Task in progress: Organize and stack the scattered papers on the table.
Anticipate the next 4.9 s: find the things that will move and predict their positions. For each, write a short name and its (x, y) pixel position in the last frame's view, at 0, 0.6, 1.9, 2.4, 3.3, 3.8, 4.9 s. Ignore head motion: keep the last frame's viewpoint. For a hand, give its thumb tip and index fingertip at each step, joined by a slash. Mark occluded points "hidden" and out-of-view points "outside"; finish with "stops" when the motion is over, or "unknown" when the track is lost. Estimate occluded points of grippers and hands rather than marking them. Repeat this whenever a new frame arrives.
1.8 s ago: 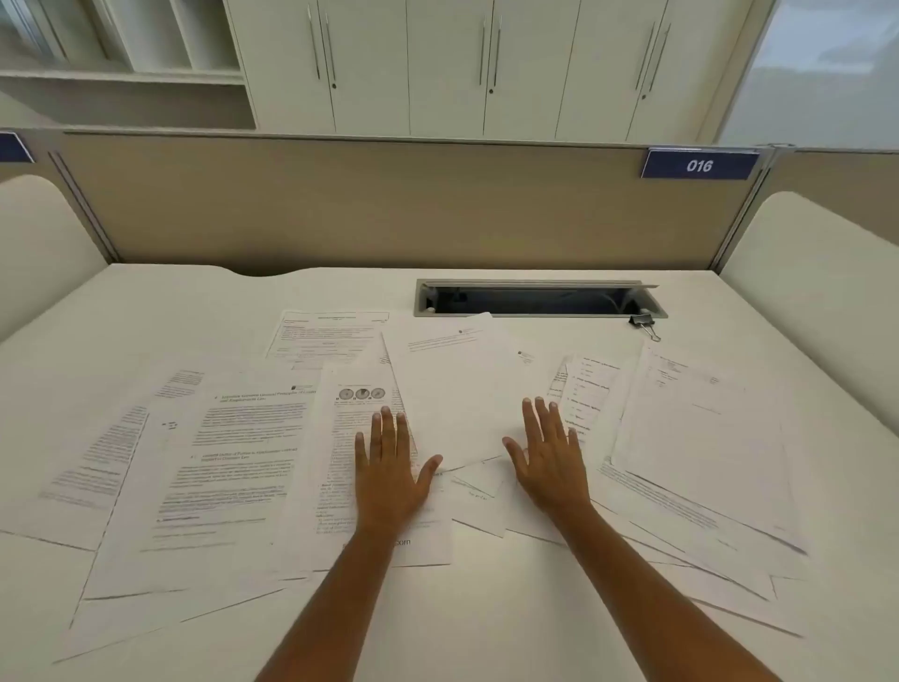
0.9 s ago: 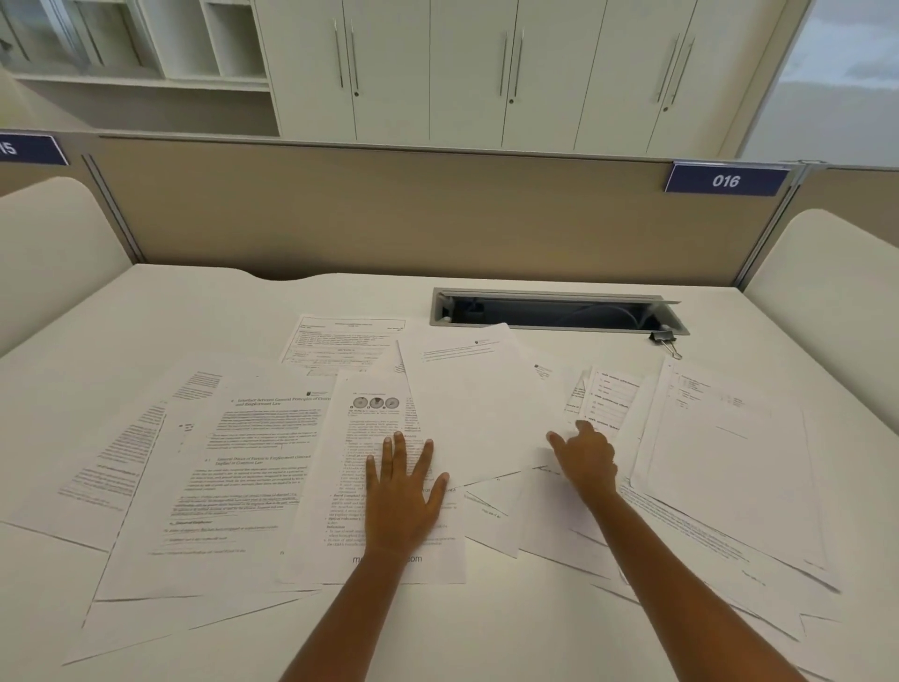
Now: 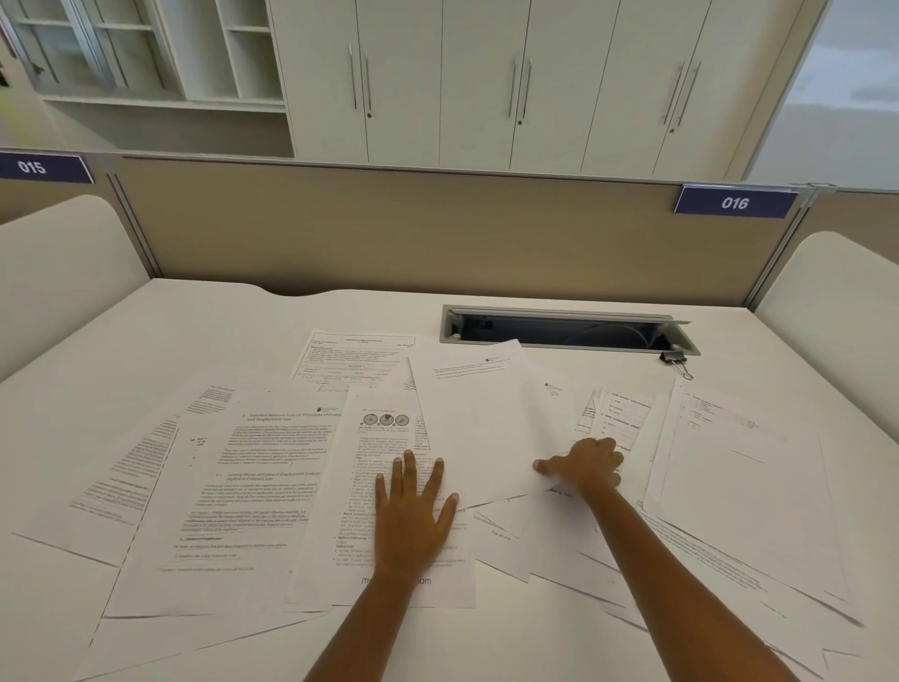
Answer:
mostly blank sheet with short header text: (485, 422) (537, 405) (539, 413) (563, 457) hidden hidden hidden
printed sheet with three round diagrams: (377, 485) (377, 485) (377, 485) (400, 502) (529, 460) (528, 498) (492, 540)
mostly blank sheet with small table: (751, 485) (751, 485) (751, 485) (751, 485) (751, 485) (751, 485) (561, 479)
left hand: (448, 482)/(436, 494) (402, 447)/(392, 440) (437, 424)/(399, 404) (368, 478)/(324, 467) (438, 426)/(423, 419) (434, 471)/(435, 456) (440, 431)/(450, 434)
right hand: (536, 459)/(588, 451) (591, 441)/(600, 438) (586, 449)/(585, 416) (611, 491)/(615, 467) (571, 470)/(562, 467) (623, 492)/(663, 479) (510, 488)/(497, 448)

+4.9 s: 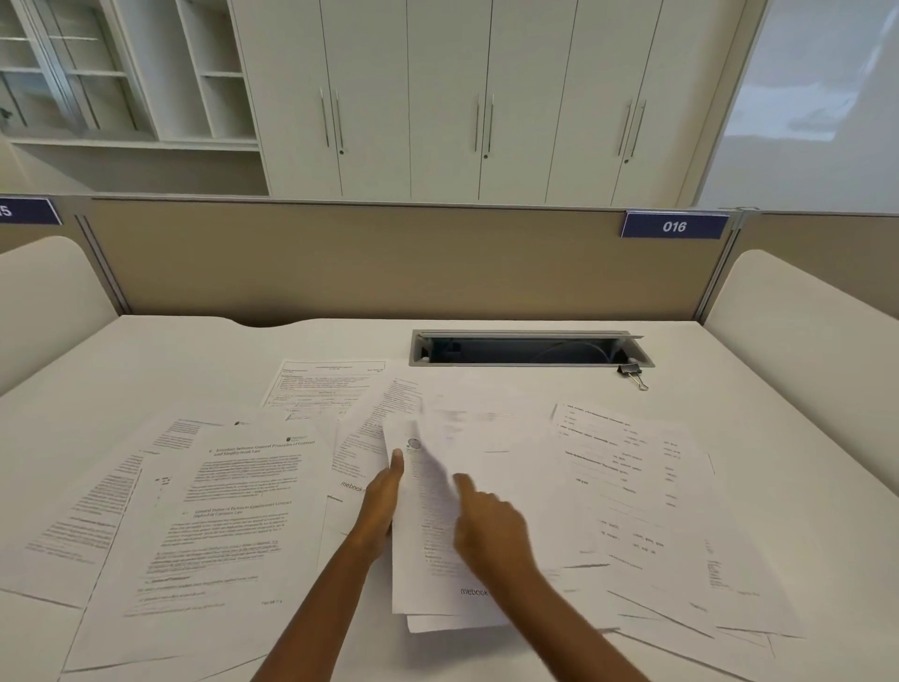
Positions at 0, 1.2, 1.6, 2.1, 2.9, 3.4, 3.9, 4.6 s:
mostly blank sheet with small table: (513, 485) (466, 398) (441, 417) (441, 467) hidden hidden hidden hidden
worksheet with fill-in lines: (625, 499) (625, 499) (625, 499) (612, 491) (477, 485) (477, 486) (477, 485) (428, 491)
text sheets with boxed header and dense paragraph: hidden hidden hidden hidden (652, 511) (652, 511) (644, 487) (527, 420)
left hand: (404, 450)/(415, 452) (436, 424)/(415, 407) (401, 429)/(383, 417) (397, 472)/(390, 461) (413, 487)/(414, 478) (410, 479)/(409, 468) (410, 480)/(410, 469) (404, 470)/(409, 468)
right hand: (470, 500)/(459, 462) (516, 442)/(527, 416) (505, 547)/(540, 483) (569, 499)/(556, 448) (424, 584)/(424, 514) (651, 513)/(735, 500) (699, 481)/(714, 473) (585, 420)/(585, 419)

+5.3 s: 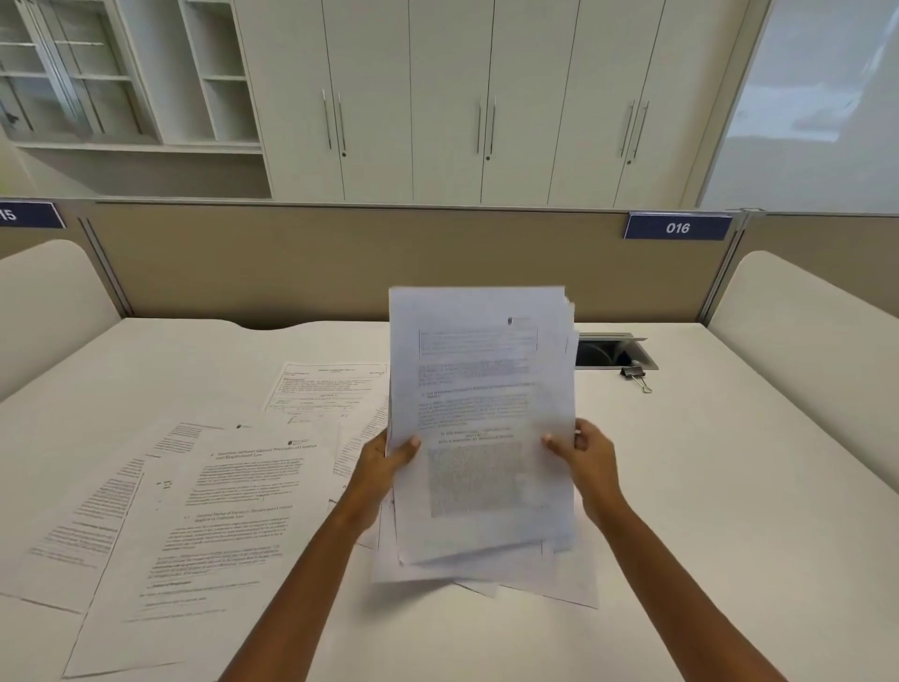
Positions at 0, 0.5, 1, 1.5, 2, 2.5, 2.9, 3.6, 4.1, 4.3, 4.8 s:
text sheets with boxed header and dense paragraph: (480, 422) (479, 421) (481, 414) (486, 417) (468, 489) (454, 495) hidden hidden hidden hidden hidden
text sheet with bold section headings: (222, 532) (222, 532) (222, 532) (222, 532) (222, 532) (288, 500) (408, 490) (462, 485) (457, 502) stops
left hand: (419, 439)/(420, 415) (417, 392)/(418, 372) (432, 441)/(413, 410) (431, 438)/(395, 422) (331, 506)/(300, 472) (362, 456)/(352, 403) (485, 442)/(449, 421) (403, 465)/(392, 455) (332, 492)/(304, 461) (321, 499)/(290, 461) (317, 499)/(280, 473)
right hand: (544, 438)/(551, 424) (535, 422)/(546, 404) (532, 448)/(534, 433) (548, 450)/(544, 446) (528, 506)/(523, 496) (515, 511)/(510, 502) (514, 511)/(509, 504) (539, 473)/(517, 491) (514, 517)/(512, 507) stops

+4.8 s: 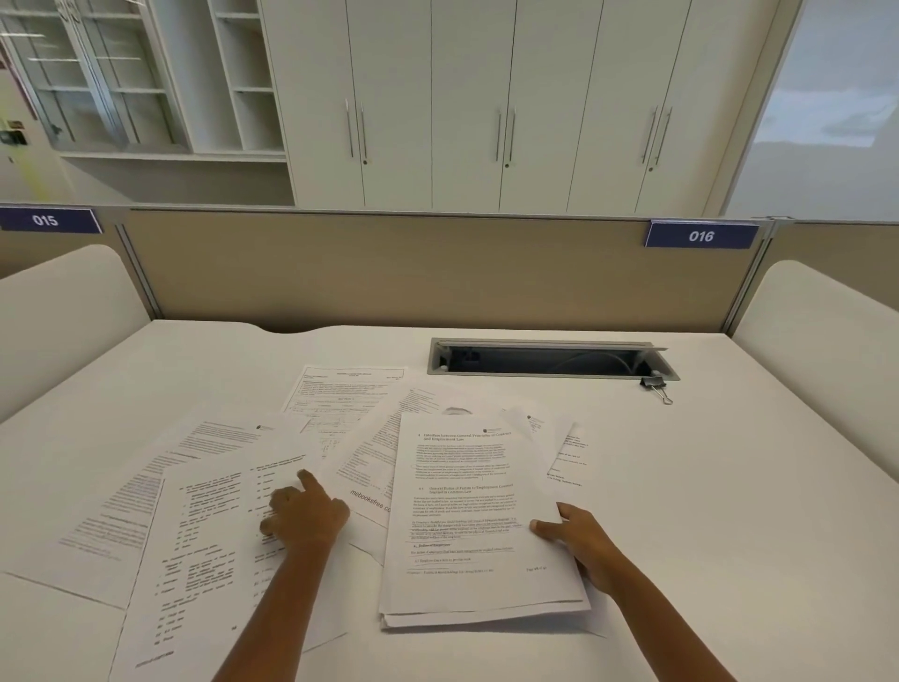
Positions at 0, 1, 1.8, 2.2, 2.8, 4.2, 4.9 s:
two-column question sheet: (228, 551) (419, 504) (476, 430) (477, 408) (489, 465) (499, 473) hidden
text sheet with paragraphs and logo: (129, 503) (129, 503) (129, 503) (129, 503) (129, 503) (395, 458) (465, 450)
left hand: (333, 501)/(297, 475) (491, 438)/(463, 423) (418, 423)/(416, 408) (443, 449)/(438, 425) (313, 481)/(259, 465) (457, 443)/(452, 407) (414, 464)/(410, 457)
right hand: (529, 525)/(529, 515) (519, 518)/(521, 499) (536, 452)/(533, 445) (535, 476)/(531, 457) (545, 513)/(539, 499) (532, 516)/(531, 505) (531, 503)/(519, 499)

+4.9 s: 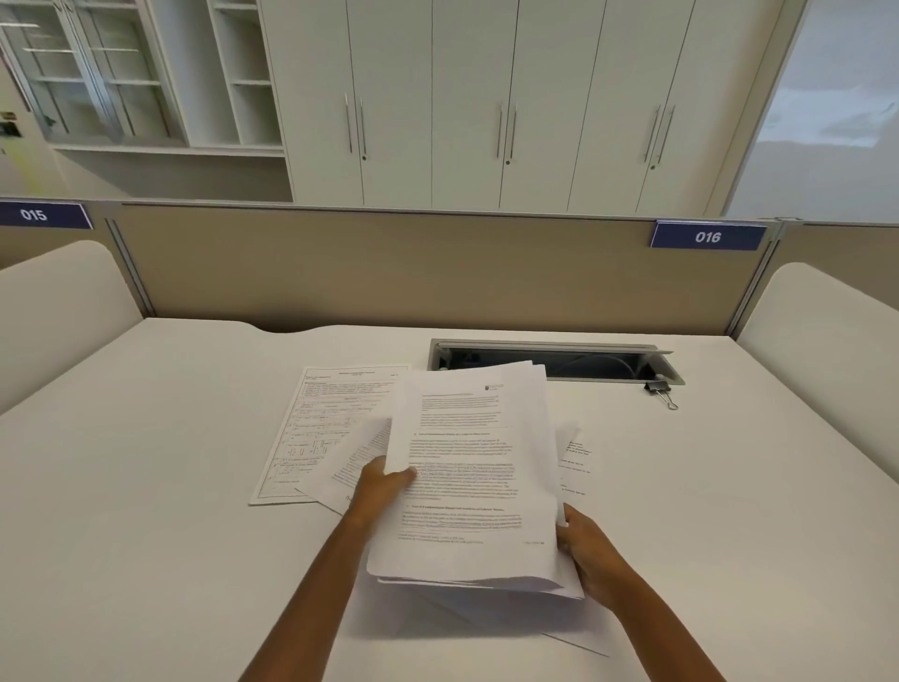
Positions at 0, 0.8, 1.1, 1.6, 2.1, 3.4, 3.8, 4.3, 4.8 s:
text sheet with paragraphs and logo: (471, 475) (494, 420) (520, 424) (553, 465) (544, 483) hidden hidden hidden hidden
printed sheet with eye diagrams: (354, 464) (354, 464) (354, 464) (354, 464) (407, 445) (496, 440) (501, 436) (398, 422) (379, 449)
left hand: (413, 472)/(409, 464) (455, 459)/(452, 433) (463, 508)/(413, 456) (436, 534)/(412, 478) (411, 508)/(414, 473) (439, 464)/(433, 440) (467, 449)/(455, 420) (371, 436)/(357, 436) (354, 459)/(345, 459)
right hand: (534, 514)/(522, 509) (548, 472)/(543, 454) (571, 467)/(569, 461) (604, 509)/(605, 494) (598, 521)/(598, 507) (548, 471)/(547, 457) (541, 470)/(559, 436) (511, 556)/(523, 493) (547, 500)/(588, 509)

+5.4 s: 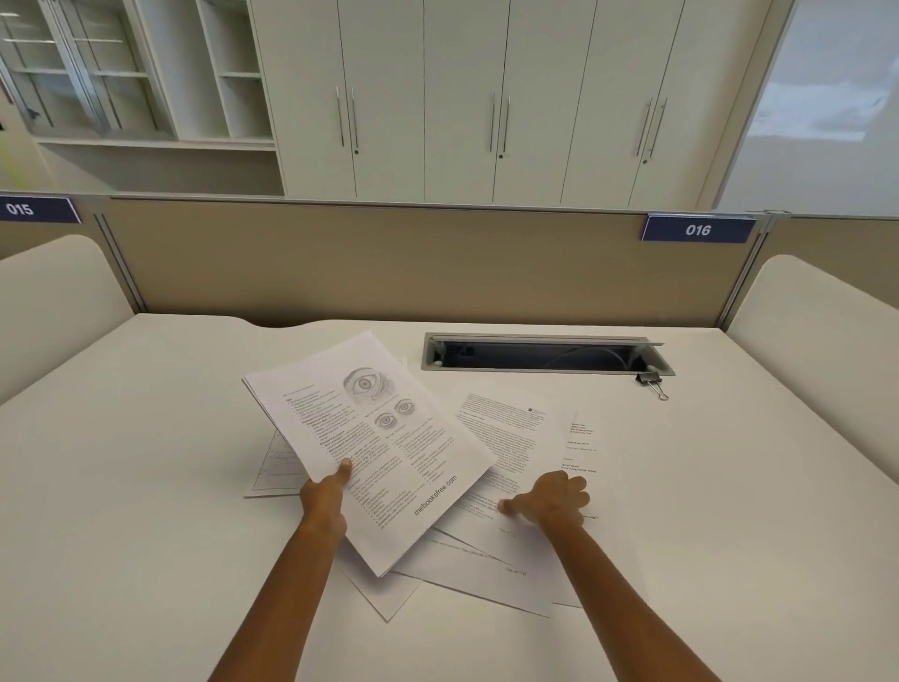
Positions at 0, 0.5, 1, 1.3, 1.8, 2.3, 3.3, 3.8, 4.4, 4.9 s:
printed sheet with eye diagrams: (377, 447) (382, 455) (375, 450) (373, 452) (373, 458) (407, 474) hidden hidden hidden hidden
sheet of dense text: (501, 464) (499, 461) (479, 501) (477, 505) (478, 491) (556, 344) (398, 441) (392, 443) (384, 437) (361, 431)
lightly printed form sheet with logo: (485, 577) (485, 577) (485, 577) (485, 577) (485, 577) (485, 577) (485, 577) (485, 577) (476, 498) (563, 419)
letter sheet with address lines: (590, 485) (590, 485) (590, 485) (590, 485) (590, 485) (590, 485) (590, 485) (590, 485) (590, 485) (600, 466)
left hand: (353, 462)/(346, 463) (359, 471)/(353, 474) (351, 467)/(346, 468) (349, 467)/(344, 471) (348, 472)/(343, 473) (374, 478)/(371, 477) (357, 490)/(361, 491) (350, 489)/(357, 490) (346, 481)/(351, 482) (323, 481)/(338, 481)
right hand: (503, 502)/(558, 486) (507, 498)/(560, 482) (529, 499)/(551, 485) (496, 501)/(559, 480) (513, 499)/(534, 483) (627, 384)/(630, 379) (495, 527)/(563, 492) (486, 537)/(492, 479) (496, 548)/(469, 497) (598, 413)/(590, 403)

